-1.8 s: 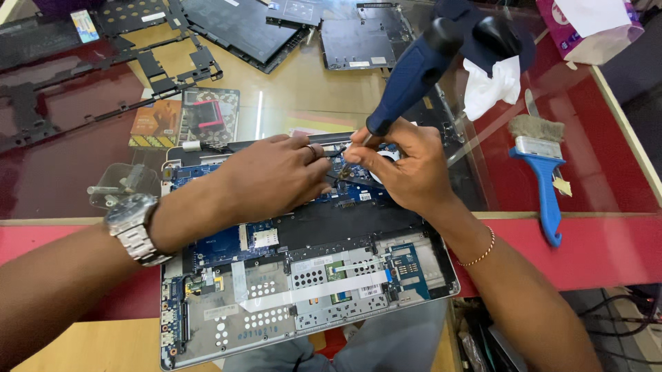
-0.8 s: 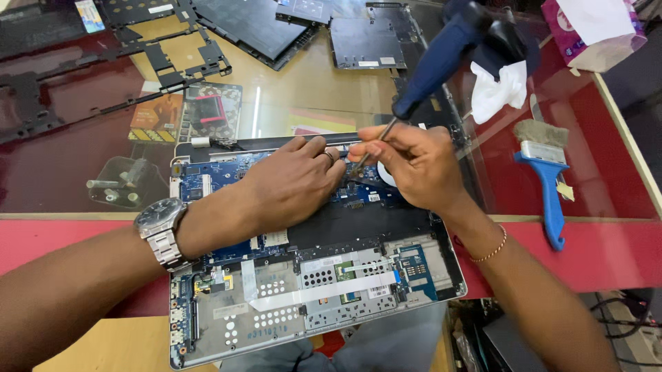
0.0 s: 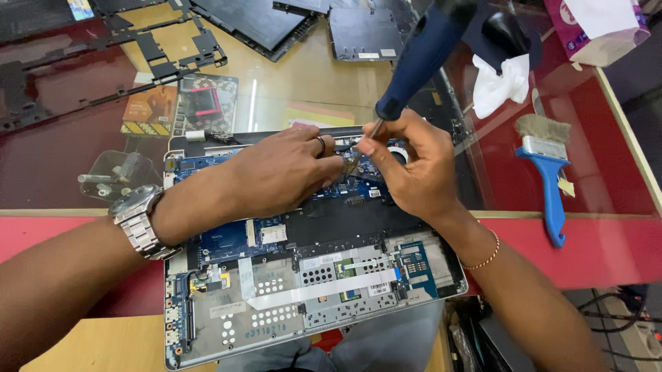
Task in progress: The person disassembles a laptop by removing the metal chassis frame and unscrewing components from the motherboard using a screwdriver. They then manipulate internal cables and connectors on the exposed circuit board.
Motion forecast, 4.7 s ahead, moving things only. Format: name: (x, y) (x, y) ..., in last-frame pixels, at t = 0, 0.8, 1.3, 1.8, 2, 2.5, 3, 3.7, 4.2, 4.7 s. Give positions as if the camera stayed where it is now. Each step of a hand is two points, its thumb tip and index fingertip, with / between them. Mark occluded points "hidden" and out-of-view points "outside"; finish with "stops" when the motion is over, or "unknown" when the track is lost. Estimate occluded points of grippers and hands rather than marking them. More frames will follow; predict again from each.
blue-handled screwdriver: (408, 85) (440, 83) (425, 89) (420, 93) (423, 103) (420, 97) (421, 97) (407, 105) (388, 71) (390, 79)
left hand: (327, 176)/(332, 174) (333, 174)/(332, 165) (333, 172)/(338, 175) (331, 173)/(334, 176) (327, 172)/(329, 177) (331, 174)/(330, 179) (331, 175)/(328, 180) (355, 177)/(344, 178) (339, 155)/(345, 166) (345, 172)/(350, 165)
right hand: (366, 140)/(369, 130) (376, 133)/(377, 123) (366, 139)/(369, 129) (357, 149)/(364, 134) (355, 152)/(363, 139) (355, 149)/(361, 133) (353, 150)/(359, 131) (323, 158)/(338, 145) (343, 138)/(337, 108) (342, 134)/(347, 119)

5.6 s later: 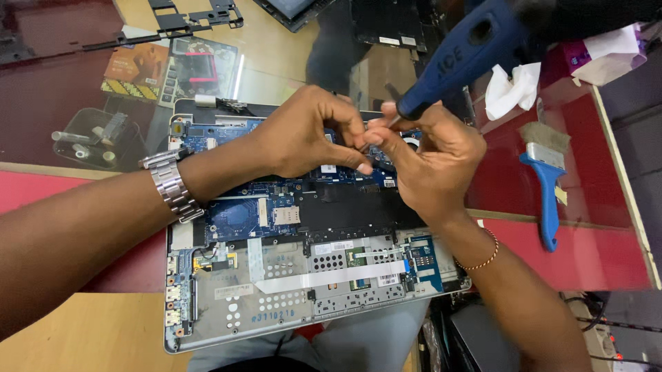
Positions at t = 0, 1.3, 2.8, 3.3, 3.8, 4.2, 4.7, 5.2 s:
blue-handled screwdriver: (437, 82) (439, 71) (435, 65) (440, 76) (424, 85) (439, 82) (434, 76) (408, 65)
left hand: (373, 173)/(364, 157) (374, 157)/(367, 163) (377, 152)/(375, 158) (373, 164)/(365, 160) (377, 174)/(362, 167) (377, 167)/(358, 161) (365, 159)/(369, 155) (368, 152)/(372, 156)
right hand: (369, 130)/(389, 108) (377, 121)/(388, 110) (372, 129)/(377, 99) (365, 133)/(380, 100) (361, 136)/(372, 119) (366, 134)/(385, 103) (370, 128)/(376, 104) (366, 126)/(370, 102)

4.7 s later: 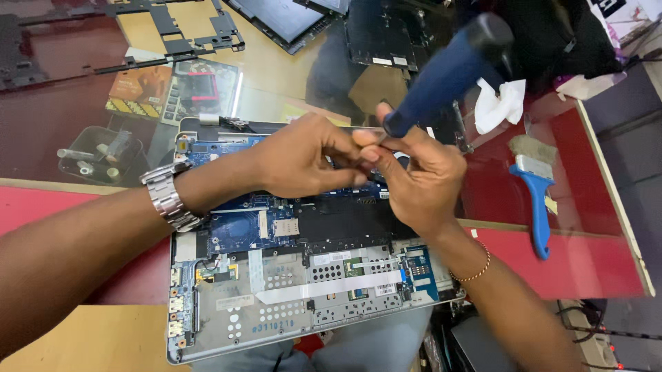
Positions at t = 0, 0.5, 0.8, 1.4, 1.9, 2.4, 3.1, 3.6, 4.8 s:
blue-handled screwdriver: (425, 98) (401, 88) (423, 86) (422, 84) (428, 107) (428, 107) (399, 92) (413, 89) (417, 104)
left hand: (363, 174)/(367, 171) (365, 167)/(369, 171) (366, 169)/(372, 167) (371, 164)/(366, 165) (369, 176)/(372, 166) (368, 174)/(381, 168) (373, 179)/(362, 166) (372, 173)/(372, 168) (374, 172)/(365, 165)
right hand: (367, 146)/(372, 123) (363, 144)/(366, 122) (370, 140)/(373, 121) (364, 147)/(369, 128) (367, 154)/(378, 129) (366, 153)/(390, 109) (358, 146)/(365, 142) (361, 145)/(366, 127) (362, 156)/(372, 131)

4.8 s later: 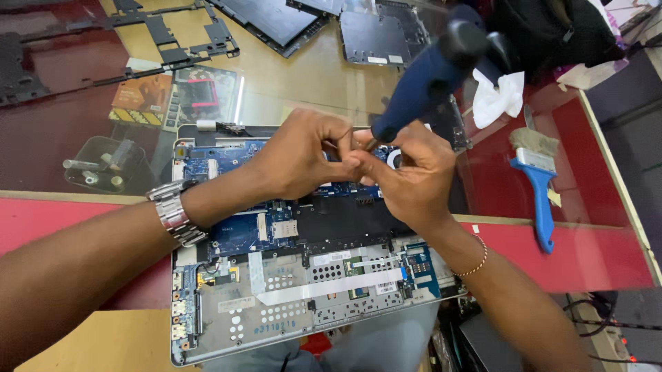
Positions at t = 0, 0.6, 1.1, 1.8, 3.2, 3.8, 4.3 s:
blue-handled screwdriver: (408, 103) (413, 82) (475, 75) (476, 80) (385, 92) (375, 104) (372, 108)
left hand: (369, 172)/(359, 165) (363, 171)/(366, 165) (341, 171)/(355, 168) (345, 178)/(341, 158) (338, 173)/(334, 171) (348, 174)/(340, 170) (348, 173)/(340, 173)
right hand: (355, 157)/(365, 131) (368, 138)/(368, 114) (399, 118)/(409, 92) (414, 113)/(417, 90) (401, 124)/(391, 121) (391, 132)/(390, 138) (388, 134)/(390, 140)

